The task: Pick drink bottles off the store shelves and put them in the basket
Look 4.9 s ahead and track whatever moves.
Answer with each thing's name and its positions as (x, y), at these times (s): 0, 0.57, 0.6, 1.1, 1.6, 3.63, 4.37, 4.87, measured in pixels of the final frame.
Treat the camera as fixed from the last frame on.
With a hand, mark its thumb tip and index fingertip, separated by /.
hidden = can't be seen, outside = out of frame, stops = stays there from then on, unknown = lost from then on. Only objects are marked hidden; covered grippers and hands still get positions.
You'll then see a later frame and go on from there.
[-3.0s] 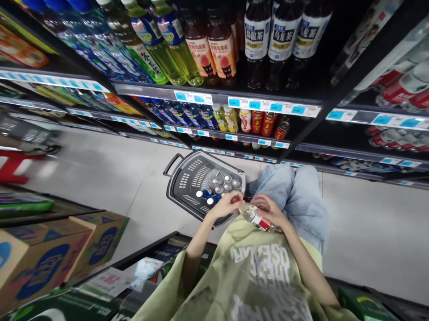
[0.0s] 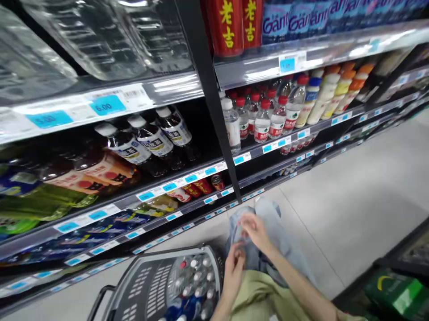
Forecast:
red-capped water bottle: (262, 122) (264, 119) (262, 119) (257, 150) (265, 231) stops
left hand: (245, 253)/(250, 251) (271, 256)/(272, 258) (271, 257)/(272, 259) (276, 260)/(273, 258) (252, 247)/(251, 230) (276, 260)/(264, 235) (278, 261)/(263, 229) (277, 258)/(262, 231)
right hand: (239, 221)/(240, 222) (256, 120)/(262, 99) (256, 120)/(264, 100) (251, 155)/(253, 143) (264, 218)/(267, 218) (262, 217)/(264, 220) (264, 214)/(260, 216) (261, 214)/(259, 217)

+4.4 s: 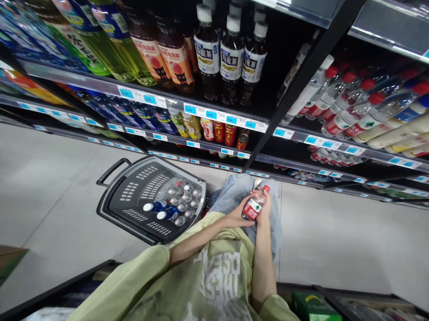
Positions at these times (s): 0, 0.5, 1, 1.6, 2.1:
red-capped water bottle: (255, 203) (254, 203) (235, 226) (223, 217) (156, 194)
right hand: (264, 189)/(259, 189) (262, 187)/(257, 189) (224, 216)/(226, 212) (231, 202)/(226, 204) (228, 202)/(225, 203)

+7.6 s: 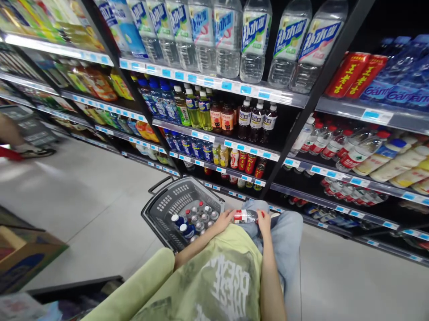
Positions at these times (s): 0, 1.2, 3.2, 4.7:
red-capped water bottle: (246, 217) (233, 226) (175, 222) hidden
right hand: (257, 210)/(257, 217) (229, 223)/(233, 223) (224, 217)/(222, 224) (286, 185)/(288, 182)

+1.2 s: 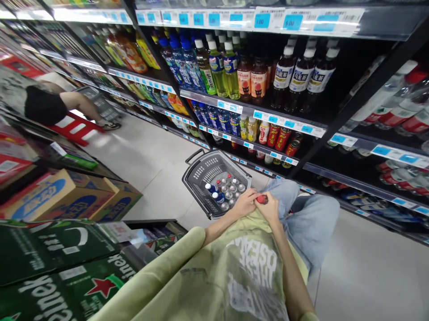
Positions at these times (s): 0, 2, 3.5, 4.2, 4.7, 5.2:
red-capped water bottle: (259, 201) (207, 187) hidden hidden hidden hidden
red-capped water bottle: outside outside outside outside (393, 149) (247, 189)
left hand: (253, 202)/(264, 195) (205, 189)/(206, 188) unknown
right hand: (256, 198)/(260, 198) (250, 191)/(249, 196) (329, 166)/(333, 163) unknown

